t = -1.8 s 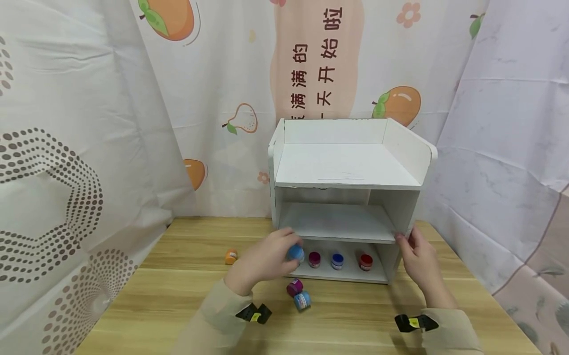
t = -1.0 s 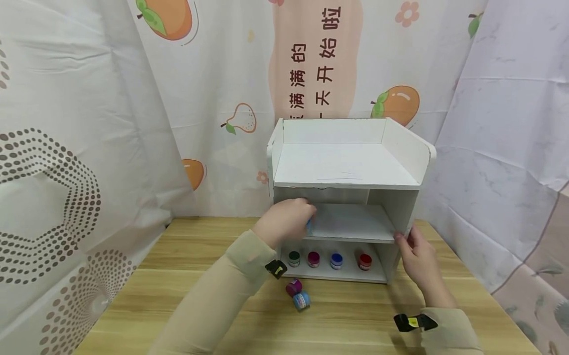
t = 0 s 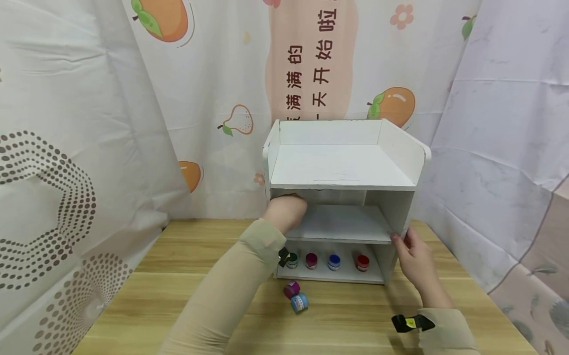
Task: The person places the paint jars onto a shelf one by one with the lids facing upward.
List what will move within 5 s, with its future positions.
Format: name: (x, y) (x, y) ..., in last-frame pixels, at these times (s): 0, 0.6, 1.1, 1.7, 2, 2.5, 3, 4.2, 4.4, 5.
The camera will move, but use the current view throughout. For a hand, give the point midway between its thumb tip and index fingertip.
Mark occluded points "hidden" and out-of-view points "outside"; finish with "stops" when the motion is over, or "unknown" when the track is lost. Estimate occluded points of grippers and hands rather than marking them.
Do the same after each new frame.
purple paint jar: (292, 289) (292, 289) (292, 289) (292, 289) (292, 289) (292, 289) (292, 289) (289, 282) (284, 279) (275, 290)
left hand: (301, 215) (302, 214) (311, 230) (304, 251) (302, 262) (299, 276) (298, 291) (297, 285) (292, 282) (281, 293)

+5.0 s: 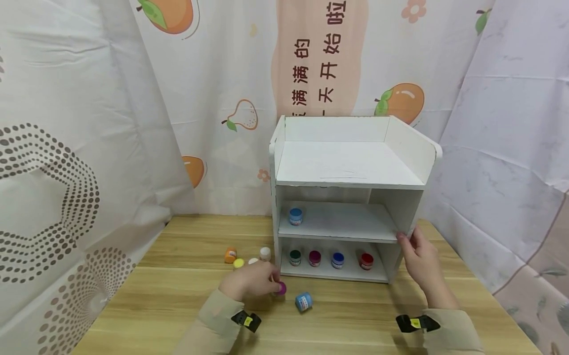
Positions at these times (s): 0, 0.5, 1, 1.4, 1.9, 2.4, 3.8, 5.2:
purple paint jar: (279, 288) (276, 286) (274, 286) (274, 286) (275, 286) (276, 286) (278, 285) (266, 266)
left hand: (284, 291) (282, 289) (279, 286) (277, 277) (281, 287) (283, 292) (286, 289) (277, 274)

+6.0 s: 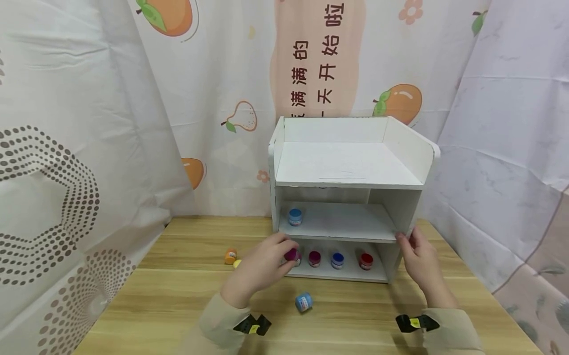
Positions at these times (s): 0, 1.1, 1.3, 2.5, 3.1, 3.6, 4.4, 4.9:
purple paint jar: (293, 255) (320, 220) stops
left hand: (303, 258) (328, 224) (329, 219) (326, 220) (331, 216) (337, 217) (322, 235) (313, 245)

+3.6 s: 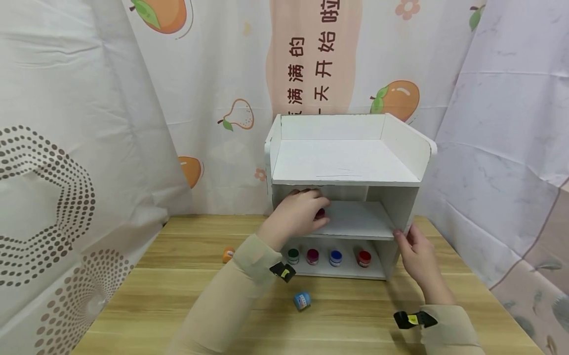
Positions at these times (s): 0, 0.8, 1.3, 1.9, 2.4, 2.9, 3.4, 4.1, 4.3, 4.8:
light blue paint jar: (302, 300) (302, 300) (302, 300) (302, 300) (302, 300) (302, 300) (307, 295) (308, 294) (304, 287) (294, 278)
left hand: (334, 215) (319, 234) (310, 244) (307, 253) (317, 271) (319, 290) (314, 305) (312, 300) (310, 291) (301, 284)

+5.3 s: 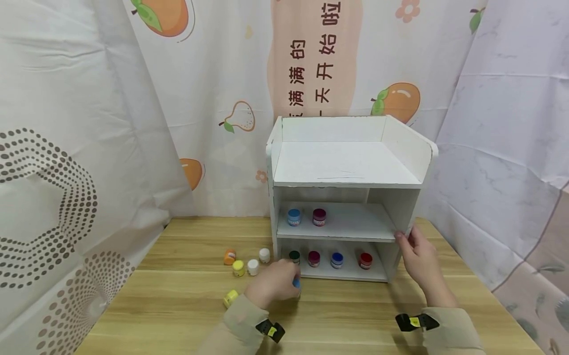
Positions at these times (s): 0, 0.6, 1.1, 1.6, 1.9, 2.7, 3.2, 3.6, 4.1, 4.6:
light blue paint jar: (296, 284) (297, 288) (296, 288) (296, 289) (296, 290) (297, 288) (296, 285) (293, 276) (293, 271) (314, 264)
left hand: (300, 291) (300, 294) (306, 291) (304, 294) (305, 291) (301, 296) (302, 293) (303, 281) (304, 276) (326, 266)

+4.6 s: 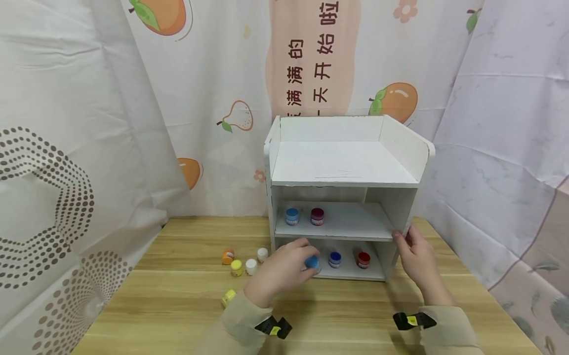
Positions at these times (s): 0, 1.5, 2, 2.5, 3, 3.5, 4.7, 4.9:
light blue paint jar: (312, 263) (336, 211) (339, 213) stops
left hand: (324, 266) (347, 217) (348, 218) (351, 221) (350, 221) (350, 216) (283, 238) (273, 237)

